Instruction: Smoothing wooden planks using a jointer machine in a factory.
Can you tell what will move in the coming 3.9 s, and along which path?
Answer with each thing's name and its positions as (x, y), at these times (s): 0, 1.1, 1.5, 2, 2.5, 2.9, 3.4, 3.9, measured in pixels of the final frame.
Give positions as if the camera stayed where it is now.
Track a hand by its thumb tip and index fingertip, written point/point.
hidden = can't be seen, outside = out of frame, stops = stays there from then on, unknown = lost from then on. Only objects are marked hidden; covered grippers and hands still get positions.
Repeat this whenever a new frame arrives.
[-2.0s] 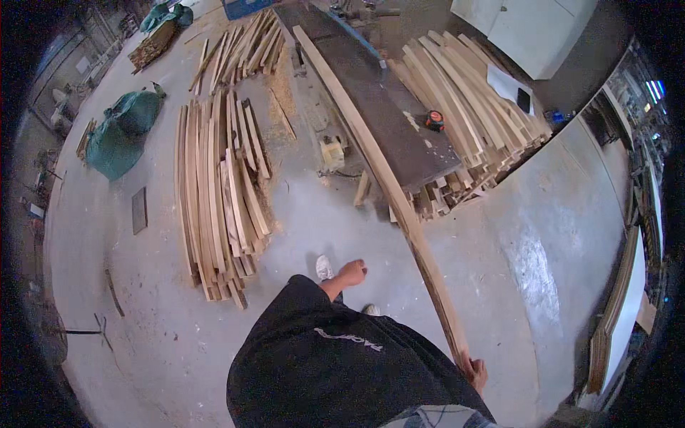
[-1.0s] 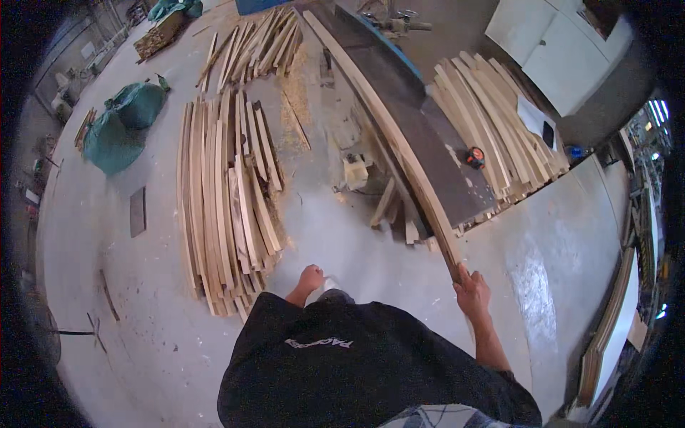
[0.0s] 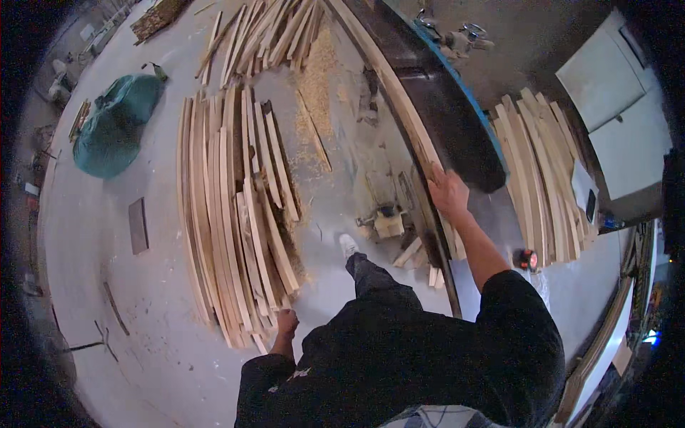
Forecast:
long wooden plank: (392, 88) (369, 47) (410, 123) (451, 220) (461, 303) (460, 298) (464, 271) (442, 204)
left hand: (293, 310)/(297, 313) (291, 277)/(292, 278) (310, 305)/(307, 303) (346, 321)/(340, 321) (403, 357)/(398, 354) (388, 357)/(382, 355) (374, 338)/(370, 337) (312, 308)/(309, 309)
right hand: (431, 182)/(435, 162) (391, 96)/(396, 88) (443, 224)/(448, 207) (470, 360)/(480, 345) outside/(480, 423) outside/(482, 424) (479, 397)/(488, 384) (468, 343)/(476, 328)

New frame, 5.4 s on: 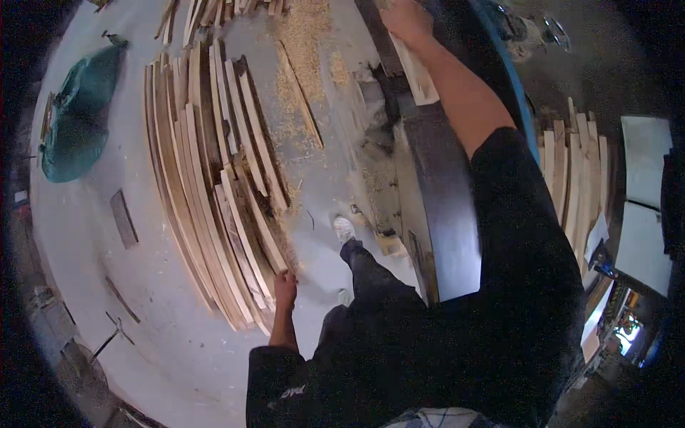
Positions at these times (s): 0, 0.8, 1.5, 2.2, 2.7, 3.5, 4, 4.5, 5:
long wooden plank: (400, 37) (442, 183) (458, 322) (460, 369) (479, 348) (484, 352) (485, 348) (493, 329) (499, 276)
left hand: (292, 272)/(290, 271) (297, 303)/(295, 293) (352, 337)/(351, 334) (455, 345)/(450, 338) (485, 343)/(480, 333) (489, 342)/(485, 333) (488, 325)/(483, 319) (495, 278)/(488, 265) (486, 183)/(482, 169)
right hand: (387, 6)/(395, 2) (441, 250)/(452, 234) (450, 400)/(465, 392) (455, 408)/(464, 400) (460, 407)/(463, 407) (462, 408)/(468, 411) (465, 406)/(471, 408) (468, 393)/(481, 390) (478, 370)/(490, 364)

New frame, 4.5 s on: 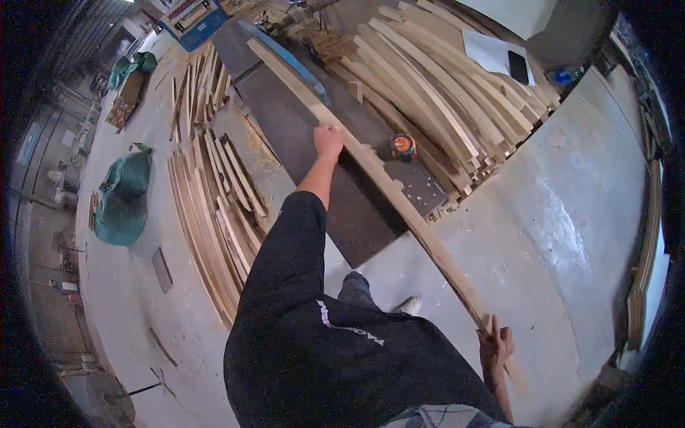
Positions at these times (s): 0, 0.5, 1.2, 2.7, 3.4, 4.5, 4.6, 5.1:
long wooden plank: (372, 169) (327, 118) (328, 119) (298, 91) (260, 61) (257, 50) (257, 50) (229, 38)
left hand: (338, 126)/(328, 123) (293, 86)/(292, 83) (351, 143)/(334, 126) (329, 114)/(316, 105) (291, 81)/(287, 81) (283, 112)/(284, 107) stops
right hand: (481, 334)/(495, 317) (432, 258)/(435, 234) (469, 307)/(470, 288) (395, 190)/(378, 167) (329, 119)/(324, 107) (284, 62)/(276, 55) (283, 61)/(275, 54) (262, 50)/(256, 44)

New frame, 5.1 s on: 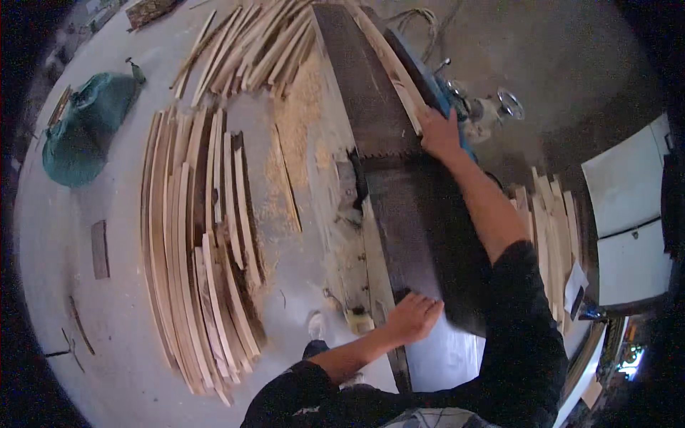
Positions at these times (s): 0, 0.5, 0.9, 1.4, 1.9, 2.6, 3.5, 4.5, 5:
long wooden plank: (385, 56) (371, 34) (408, 175) outside hidden hidden (441, 408) outside outside
left hand: (435, 316)/(440, 302) (432, 309)/(439, 295) (429, 297)/(431, 284) (394, 394)/(396, 387) (289, 392)/(283, 392) (296, 390)/(290, 388) outside outside outside
right hand: (424, 130)/(419, 110) (400, 118)/(410, 104) (431, 376)/(427, 356) outside unknown

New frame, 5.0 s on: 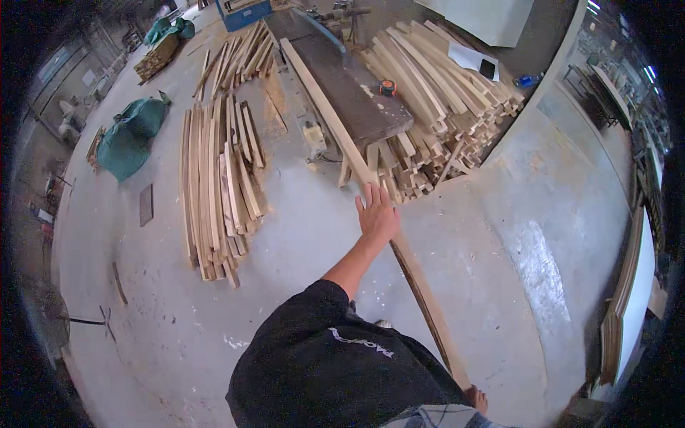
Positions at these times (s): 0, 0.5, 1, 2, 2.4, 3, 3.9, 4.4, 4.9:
long wooden plank: (370, 186) (349, 151) (325, 109) (303, 63) (291, 43) (281, 28) (311, 66) (330, 88) (362, 129)
left hand: (395, 210)/(380, 187) (367, 156)/(353, 139) (343, 114)/(331, 103) (309, 59)/(302, 53) (295, 48)/(291, 45) (257, 134)/(257, 138) (290, 103)/(291, 104) (310, 76)/(307, 73) (356, 109)/(344, 93)
right hand: (463, 398)/(473, 384) (442, 362)/(461, 343) (416, 305)/(432, 281) (354, 149)/(354, 135) (325, 103)/(327, 92) (294, 45)/(297, 39) (358, 156)/(368, 132) (402, 209)/(414, 192) (494, 334)/(497, 331)

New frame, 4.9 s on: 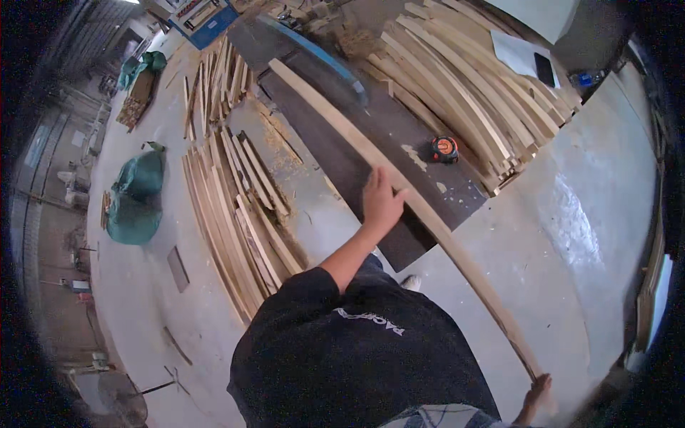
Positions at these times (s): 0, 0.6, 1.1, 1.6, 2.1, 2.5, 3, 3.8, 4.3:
long wooden plank: (409, 195) (433, 198) (420, 181) (385, 141) (345, 99) (362, 111) (353, 108) (321, 75) (318, 76)
left hand: (404, 191)/(382, 166) (428, 192)/(411, 164) (410, 170)/(395, 147) (344, 103)/(336, 89) (301, 66)/(302, 61) (320, 80)/(316, 74) (378, 130)/(355, 108) (306, 65)/(300, 57) (341, 97)/(326, 81)
right hand: (544, 377)/(547, 370) (540, 387)/(550, 378) (536, 378)/(542, 374) (514, 328)/(523, 307) (463, 243)/(460, 221) (475, 269)/(482, 242) (496, 295)/(497, 271) (399, 163)/(395, 141) (424, 195)/(408, 159)

